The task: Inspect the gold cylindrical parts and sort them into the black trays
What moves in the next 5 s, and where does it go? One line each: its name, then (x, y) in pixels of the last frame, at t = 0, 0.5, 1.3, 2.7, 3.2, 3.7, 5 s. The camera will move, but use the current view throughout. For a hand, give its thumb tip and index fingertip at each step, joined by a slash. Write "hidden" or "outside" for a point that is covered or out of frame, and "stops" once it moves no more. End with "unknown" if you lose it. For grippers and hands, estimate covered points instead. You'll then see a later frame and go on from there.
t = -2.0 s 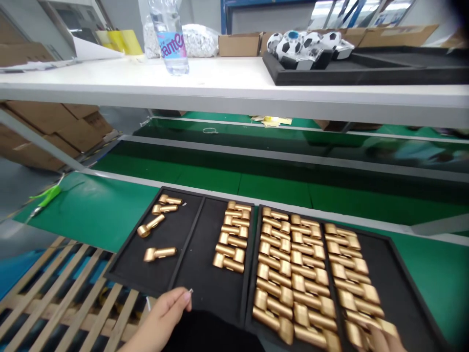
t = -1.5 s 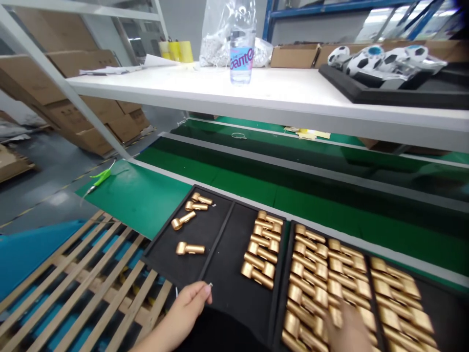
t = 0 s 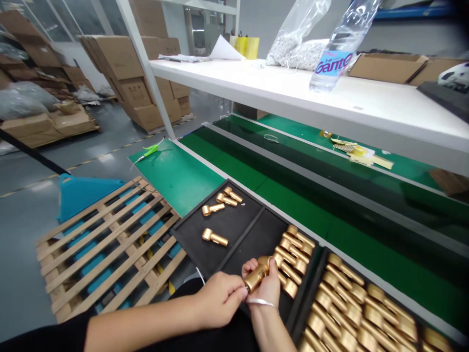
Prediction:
white charging cable: (245, 286) (245, 284) (246, 290) (248, 301) (253, 299) (258, 297) (244, 288)
gold cylindrical part: (258, 274) (257, 274) (262, 276) (342, 286) outside outside hidden
gold cylindrical part: (288, 286) (288, 286) (288, 286) (288, 286) (288, 286) (288, 286) (262, 277)
left hand: (244, 291)/(238, 303) (244, 289)/(241, 301) (245, 297)/(246, 309) (252, 304)/(238, 318) unknown
right hand: (272, 256)/(262, 263) (269, 257)/(261, 264) (276, 257)/(265, 264) (377, 292)/(351, 285) unknown

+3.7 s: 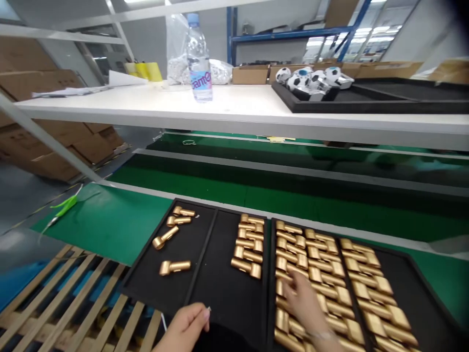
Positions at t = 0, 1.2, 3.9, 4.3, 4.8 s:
white charging cable: (208, 310) (196, 309) hidden (214, 347) (210, 346)
gold cylindrical part: (246, 267) (222, 287) hidden hidden hidden
gold cylindrical part: (248, 255) (248, 255) (248, 257) (245, 255) (221, 305)
left hand: (211, 306)/(203, 333) (195, 309)/(201, 330) unknown
right hand: (288, 281)/(290, 276) (222, 261)/(221, 269) (238, 266)/(236, 251) (236, 260)/(239, 257) (218, 279)/(216, 292)

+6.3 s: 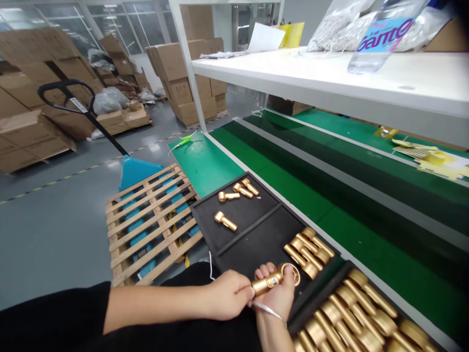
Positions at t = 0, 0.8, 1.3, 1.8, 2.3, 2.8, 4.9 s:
white charging cable: (251, 289) (267, 306) (264, 301) (261, 296) (262, 285) (260, 287) hidden
gold cylindrical part: (274, 280) (378, 322) outside hidden hidden hidden hidden
gold cylindrical part: (300, 261) (300, 261) (300, 261) (300, 261) (292, 294) (274, 288) hidden
left hand: (250, 292)/(249, 309) (270, 301)/(256, 317) unknown
right hand: (289, 265)/(279, 273) (419, 325)/(389, 322) outside (358, 309)/(360, 297) (309, 273)/(306, 275) (297, 270)/(287, 279) outside

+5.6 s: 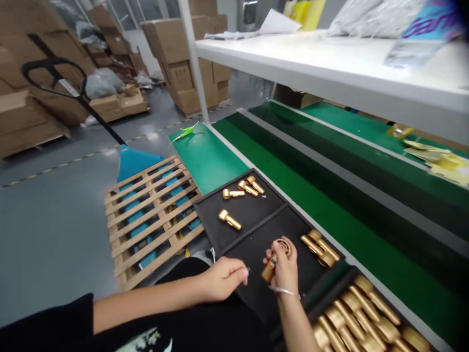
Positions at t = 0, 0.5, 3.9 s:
white charging cable: (248, 271) (240, 260) (246, 283)
gold cylindrical part: (276, 260) (261, 252) hidden
gold cylindrical part: (317, 251) (317, 251) (272, 281)
left hand: (246, 272)/(246, 286) (239, 264)/(240, 274) (249, 286)/(242, 300)
right hand: (278, 243)/(284, 239) (268, 229)/(263, 238) (294, 271)/(283, 271)

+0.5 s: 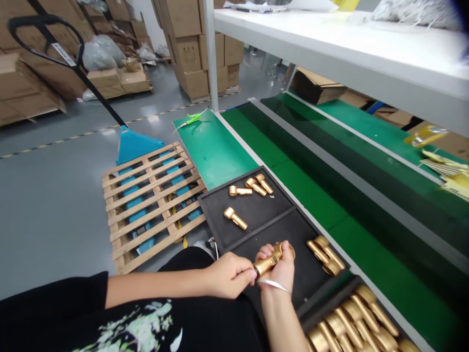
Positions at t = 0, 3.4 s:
white charging cable: (254, 271) (261, 298)
gold cylindrical part: (323, 258) (288, 297)
left hand: (254, 277)/(254, 287) (265, 302)/(255, 316)
right hand: (287, 239)/(278, 247) (323, 296)/(306, 291)

